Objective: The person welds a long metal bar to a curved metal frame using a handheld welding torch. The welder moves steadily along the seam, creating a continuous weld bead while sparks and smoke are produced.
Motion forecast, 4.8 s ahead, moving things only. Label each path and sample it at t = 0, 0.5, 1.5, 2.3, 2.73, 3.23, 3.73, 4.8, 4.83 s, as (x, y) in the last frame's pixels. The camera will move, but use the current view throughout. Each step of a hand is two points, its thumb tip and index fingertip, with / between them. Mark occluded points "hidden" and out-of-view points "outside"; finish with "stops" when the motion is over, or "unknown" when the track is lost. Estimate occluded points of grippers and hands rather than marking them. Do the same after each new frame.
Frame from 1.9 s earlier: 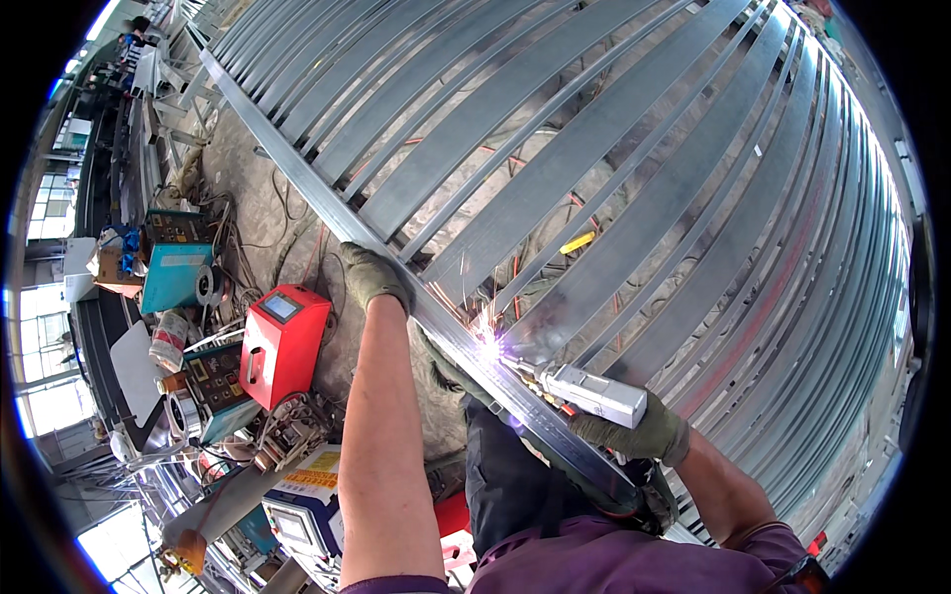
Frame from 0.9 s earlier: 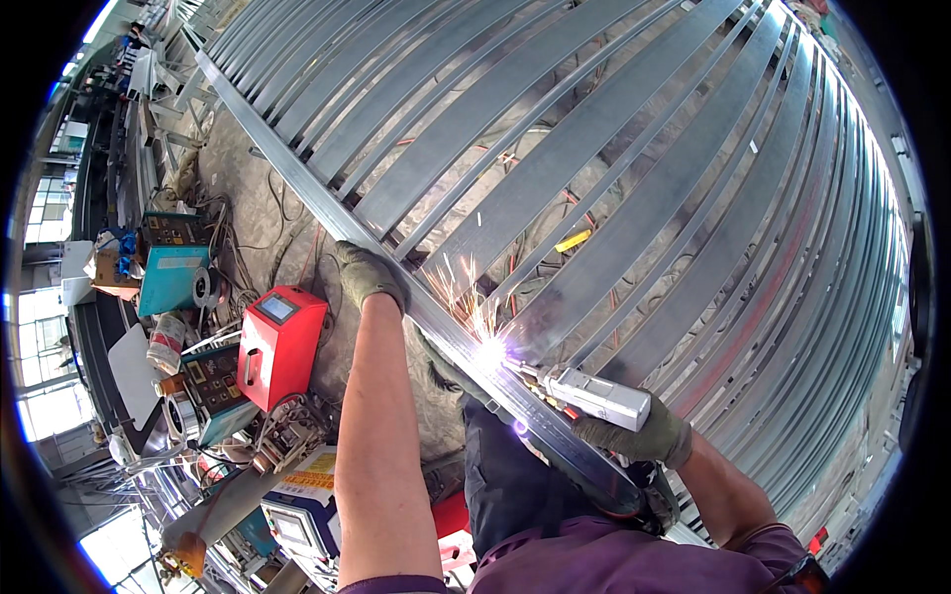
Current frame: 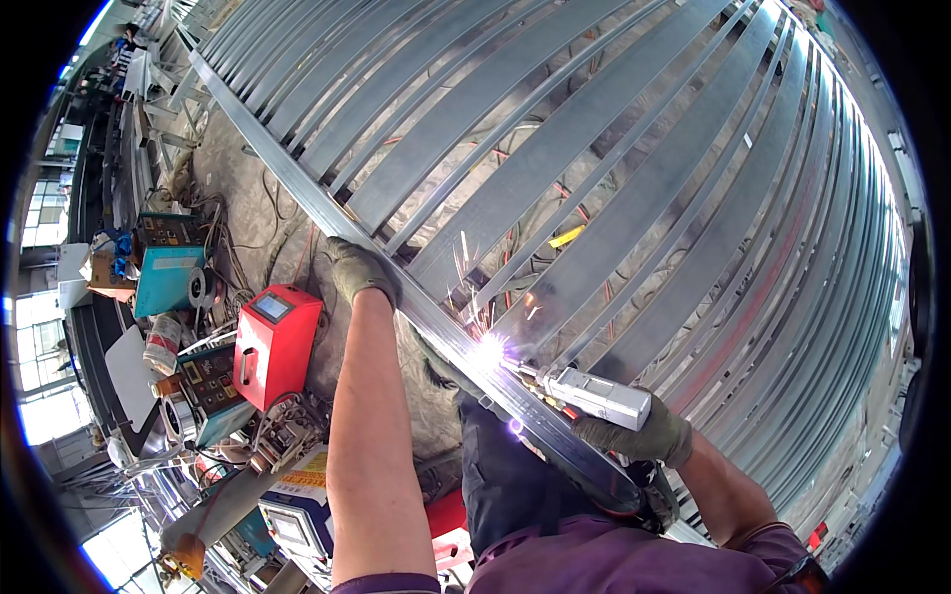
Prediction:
silver handheld laser welding torch: (594, 396) (598, 400) (604, 408) (605, 412) (609, 414) (609, 420) (627, 428) (684, 424) (675, 422)
left hand: (331, 234)/(355, 235) (333, 233)/(360, 232) (333, 229)/(359, 222) (329, 231)/(354, 222) (331, 227)/(358, 221) (332, 227)/(358, 225) (335, 228)/(355, 217) (410, 317)/(435, 309) (411, 318)/(435, 309)
right hand: (583, 436)/(576, 407) (586, 437)/(580, 410) (589, 445)/(586, 417) (591, 449)/(589, 420) (593, 451)/(590, 422) (592, 454)/(589, 425) (609, 463)/(610, 440) (668, 466)/(662, 436) (663, 462)/(656, 432)

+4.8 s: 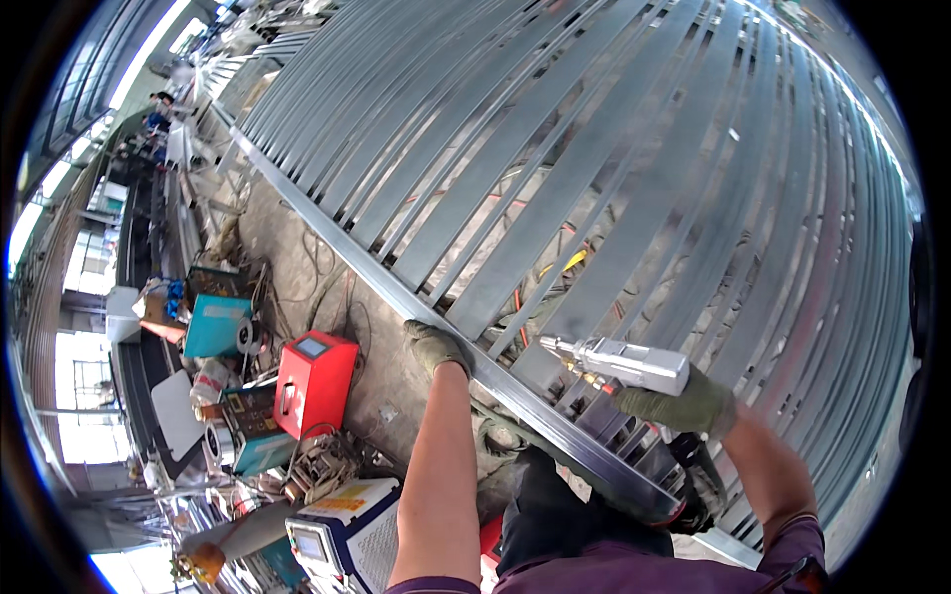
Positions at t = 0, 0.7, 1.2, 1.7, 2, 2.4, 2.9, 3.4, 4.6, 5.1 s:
silver handheld laser welding torch: (627, 364) (574, 360) (572, 364) (572, 368) (575, 369) (579, 371) (582, 372) (598, 371) (599, 390) (603, 390)
right hand: (619, 405)/(613, 381) (569, 395)/(558, 373) (568, 402)/(558, 378) (567, 407)/(560, 384) (569, 409)/(563, 384) (573, 408)/(563, 384) (575, 409)/(566, 383) (592, 410)/(585, 392) (594, 426)/(588, 407) (597, 430)/(588, 407)

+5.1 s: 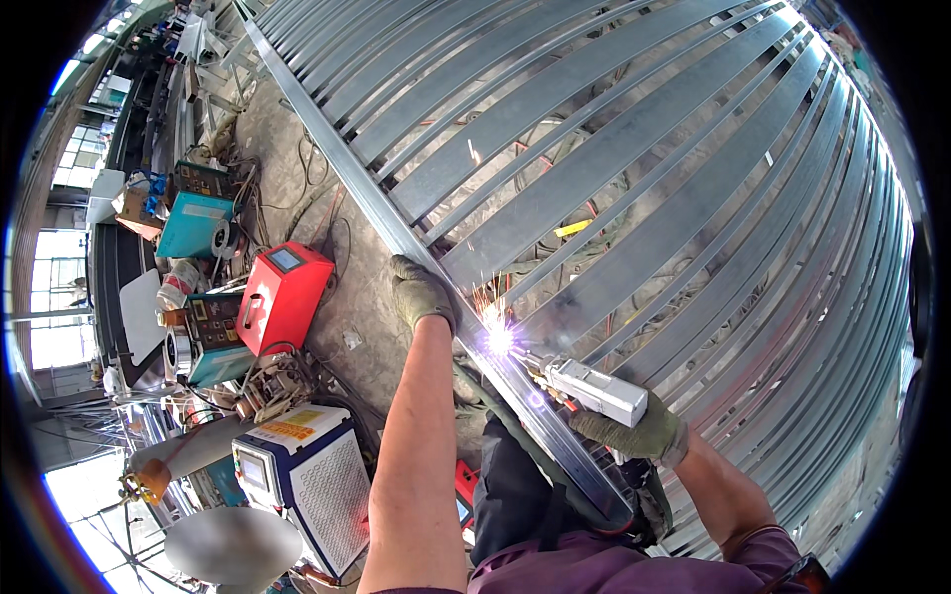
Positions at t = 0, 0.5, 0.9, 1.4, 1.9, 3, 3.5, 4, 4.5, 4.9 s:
silver handheld laser welding torch: (593, 389) (595, 394) (597, 396) (601, 400) (602, 403) (607, 412) (610, 415) (610, 418) (613, 423) (614, 426)
right hand: (577, 432)/(572, 402) (579, 437)/(574, 400) (582, 440)/(578, 401) (585, 439)/(582, 404) (587, 443)/(584, 408) (590, 447)/(586, 415) (593, 452)/(591, 427) (594, 458)/(593, 430) (596, 462)/(596, 435) (598, 465)/(597, 436)

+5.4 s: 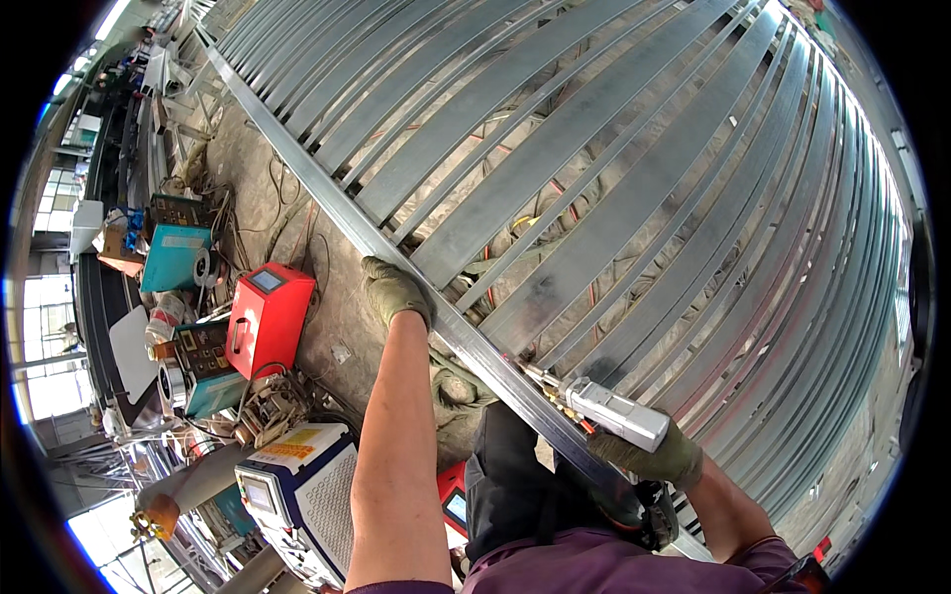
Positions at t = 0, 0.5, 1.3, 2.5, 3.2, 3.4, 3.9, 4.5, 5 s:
silver handheld laser welding torch: (612, 413) (639, 443) (757, 486) (616, 395) (612, 398) (614, 399) (617, 402) (627, 408) (633, 419)
left hand: (365, 256)/(388, 257) (364, 247)/(387, 237) (439, 312)/(451, 320) (422, 325)/(451, 326) (424, 317)/(442, 324) (422, 317)/(440, 320) (420, 315)/(439, 311) (425, 316)/(442, 317) (422, 323)/(444, 320)
right hand: (597, 451)/(595, 426) (617, 479)/(618, 450) (730, 522)/(735, 498) (607, 438)/(595, 408) (605, 439)/(595, 414) (606, 439)/(595, 415) (610, 443)/(597, 415) (618, 446)/(607, 418) (623, 460)/(614, 432)

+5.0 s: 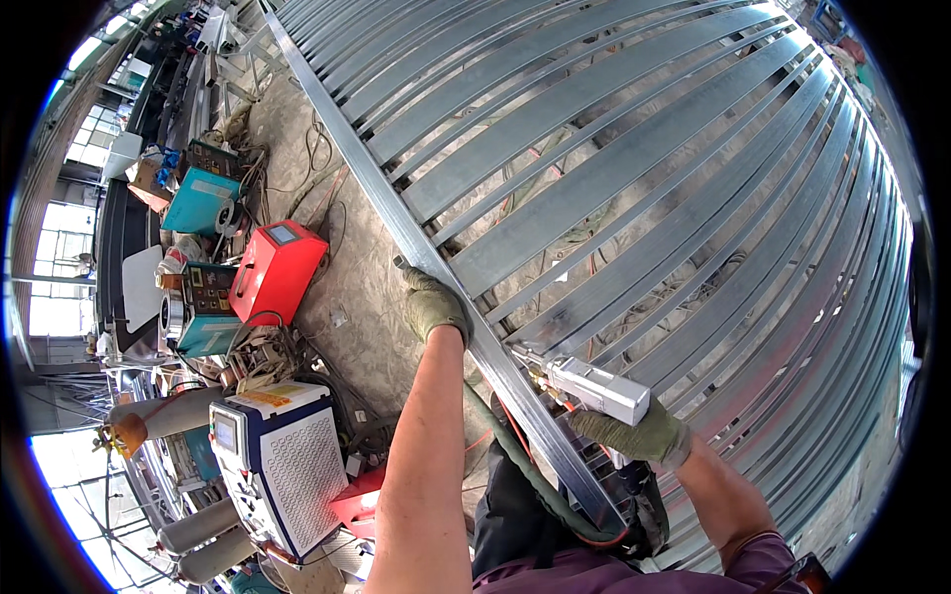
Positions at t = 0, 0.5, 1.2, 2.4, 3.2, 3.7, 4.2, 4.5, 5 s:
silver handheld laser welding torch: (594, 388) (593, 391) (595, 394) (602, 403) (606, 410) (606, 414) (611, 420) (624, 423) (613, 421)
right hand: (577, 430)/(573, 401) (574, 432)/(572, 402) (578, 434)/(575, 404) (583, 443)/(580, 408) (588, 449)/(584, 416) (588, 453)/(587, 422) (592, 456)/(589, 427) (603, 460)/(601, 430) (595, 459)/(593, 426)

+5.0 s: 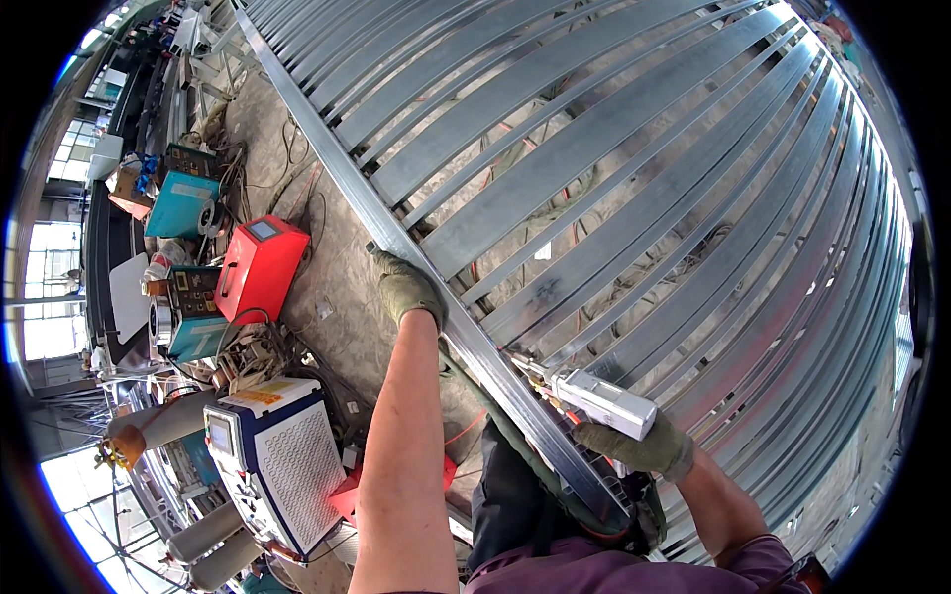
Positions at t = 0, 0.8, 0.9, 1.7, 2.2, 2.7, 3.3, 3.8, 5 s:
silver handheld laser welding torch: (600, 402) (594, 405) (594, 405) (600, 410) (598, 413) (601, 418) (606, 423) (667, 455) (610, 420)
left hand: (375, 251)/(404, 252) (373, 247)/(399, 238) (373, 248)/(398, 239) (383, 242)/(406, 234) (383, 249)/(398, 241) (389, 257)/(393, 238) (371, 247)/(395, 244) (371, 242)/(400, 232) (408, 290)/(431, 306)
right hand: (582, 443)/(579, 408) (577, 449)/(571, 418) (578, 449)/(571, 418) (584, 451)/(578, 421) (583, 455)/(578, 423) (585, 456)/(584, 425) (587, 463)/(588, 436) (651, 496)/(644, 463) (597, 456)/(587, 425)

